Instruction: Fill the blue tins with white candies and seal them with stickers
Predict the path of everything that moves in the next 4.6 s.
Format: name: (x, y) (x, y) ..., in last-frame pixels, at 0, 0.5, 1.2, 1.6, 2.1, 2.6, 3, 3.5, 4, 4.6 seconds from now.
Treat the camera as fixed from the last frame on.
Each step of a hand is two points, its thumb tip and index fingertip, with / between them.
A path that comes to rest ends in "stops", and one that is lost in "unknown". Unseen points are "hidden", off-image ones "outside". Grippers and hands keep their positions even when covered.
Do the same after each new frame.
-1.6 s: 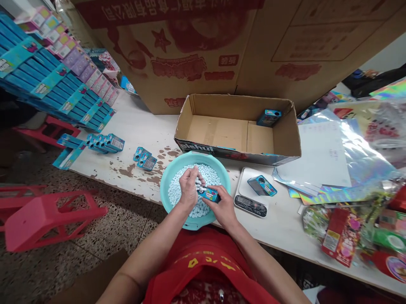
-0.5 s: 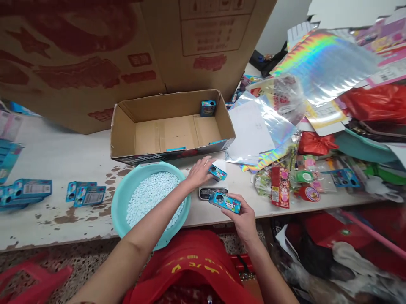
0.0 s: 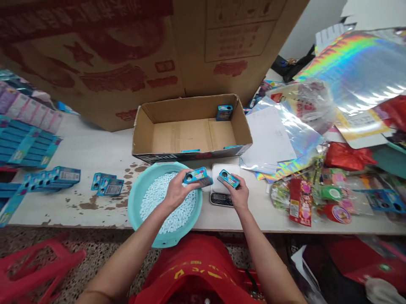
blue candy tin: (198, 177) (183, 209) (185, 214) (210, 225) (240, 223) (251, 223) (260, 217) (251, 216) (263, 221) (264, 218)
left hand: (199, 183)/(195, 172) (164, 187)/(182, 190) (176, 192)/(178, 193) (192, 199)/(192, 200) (221, 173)/(225, 176) (203, 172)/(203, 174) (185, 206)/(183, 210) (179, 177)/(178, 183) (227, 149)/(224, 160) (215, 149)/(214, 157)
right hand: (227, 182)/(234, 175) (187, 216)/(195, 208) (187, 222)/(193, 211) (208, 234)/(211, 221) (234, 229)/(235, 219) (245, 228)/(248, 219) (256, 220)/(261, 215) (249, 219)/(253, 214) (259, 224)/(263, 220) (260, 221)/(264, 216)

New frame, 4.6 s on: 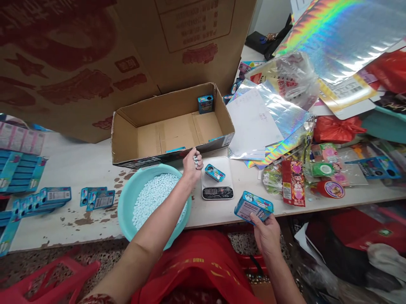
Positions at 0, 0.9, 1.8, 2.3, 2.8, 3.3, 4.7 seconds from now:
blue candy tin: (214, 173) (216, 173) (215, 173) (216, 173) (185, 168) (110, 209) (108, 204)
blue candy tin: (254, 208) (251, 207) (253, 209) (251, 206) (225, 178) (217, 176) (217, 176)
left hand: (196, 145)/(197, 154) (215, 176)/(216, 174) (210, 158)/(206, 165) (208, 174)/(208, 172) (177, 174)/(177, 172) (104, 216)/(104, 216) (98, 199)/(101, 207)
right hand: (251, 211)/(256, 205) (248, 210)/(254, 204) (250, 212)/(255, 206) (247, 209)/(253, 202) (223, 183)/(230, 180) (220, 189)/(240, 178) (227, 201)/(235, 197)

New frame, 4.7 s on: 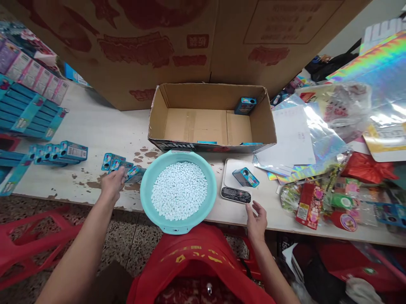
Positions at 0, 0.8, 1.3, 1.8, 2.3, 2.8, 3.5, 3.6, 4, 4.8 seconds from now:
blue candy tin: (246, 177) (218, 187) (210, 185) (246, 178) stops
blue candy tin: (207, 143) (207, 143) (207, 143) (207, 143) (205, 140) (211, 137) (196, 200) (197, 206) (219, 204) (195, 200)
left hand: (124, 166)/(125, 176) (194, 155)/(198, 172) (187, 152)/(190, 168) (203, 130)/(201, 133) (201, 145)/(199, 140) (201, 141)/(199, 134) (195, 190)/(189, 198) (190, 189)/(186, 200) (189, 196)/(183, 188) (178, 177)/(178, 180)
right hand: (248, 204)/(253, 202) (216, 189)/(219, 181) (207, 189)/(211, 180) (245, 177)/(252, 174) (260, 195)/(269, 190) (236, 188)/(247, 179) (205, 205)/(200, 192) (201, 209)/(196, 199) (212, 208)/(220, 200) (189, 202)/(194, 194)

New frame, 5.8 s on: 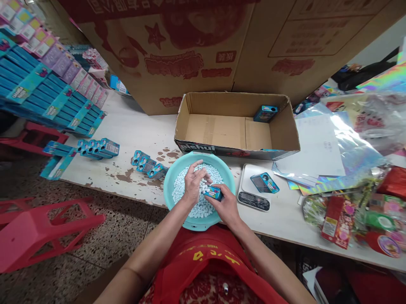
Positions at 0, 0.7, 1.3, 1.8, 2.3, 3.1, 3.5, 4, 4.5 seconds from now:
blue candy tin: (213, 193) (212, 195) (221, 198) (225, 193) (210, 194) (213, 192) (213, 193) (213, 192) (219, 194)
left hand: (205, 169)/(203, 163) (204, 171)/(205, 168) (210, 182)/(207, 179) (205, 193)/(202, 193) (199, 171)/(197, 174) (205, 166)/(202, 173) (209, 166)/(205, 173) (207, 165)/(203, 171) (195, 158)/(193, 165)
right hand: (206, 195)/(210, 188) (207, 197)/(211, 188) (217, 202)/(222, 192) (219, 197)/(226, 189) (205, 196)/(209, 189) (208, 193)/(212, 186) (206, 193)/(210, 186) (207, 195)/(211, 187) (214, 199)/(220, 189)

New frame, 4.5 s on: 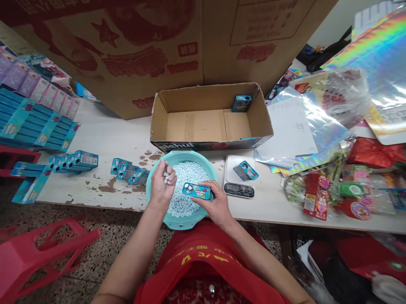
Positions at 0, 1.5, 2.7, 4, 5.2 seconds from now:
blue candy tin: (246, 171) (238, 165) (195, 193) (270, 207) (273, 207)
blue candy tin: (197, 191) (255, 171) (248, 169) stops
left hand: (169, 158)/(169, 166) (231, 170)/(229, 169) (189, 176)/(189, 186) (255, 137)/(250, 148) (252, 141)/(249, 146)
right hand: (193, 196)/(198, 186) (255, 170)/(262, 169) (195, 201)/(197, 194) (263, 210)/(266, 206) (265, 209)/(268, 206)

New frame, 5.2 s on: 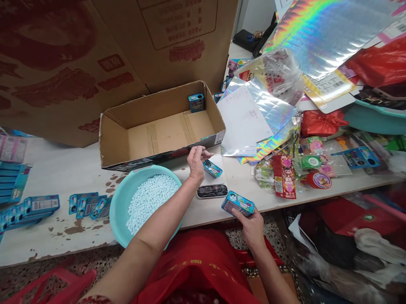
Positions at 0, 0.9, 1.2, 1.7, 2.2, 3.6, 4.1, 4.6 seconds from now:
blue candy tin: (238, 205) (238, 203) (239, 203) (239, 195) (216, 172) (191, 175) (34, 245) (77, 210)
blue candy tin: (213, 169) (213, 169) (214, 169) (212, 170) (79, 188) (104, 187) stops
pair of blue candy tins: (84, 204) (84, 204) (84, 204) (84, 204) (84, 204) (84, 204) (84, 204) (95, 207)
left hand: (202, 144)/(203, 149) (200, 166)/(201, 167) (212, 168)/(211, 169) (207, 173)/(208, 171) (70, 196)/(65, 198) (161, 204)/(152, 184) (41, 245)/(20, 254) (77, 220)/(75, 206)
right hand: (233, 208)/(238, 203) (233, 207)/(238, 202) (233, 207)/(239, 201) (235, 198)/(241, 194) (211, 177)/(221, 169) (185, 181)/(189, 169) (91, 249)/(106, 216) (105, 223)/(115, 197)

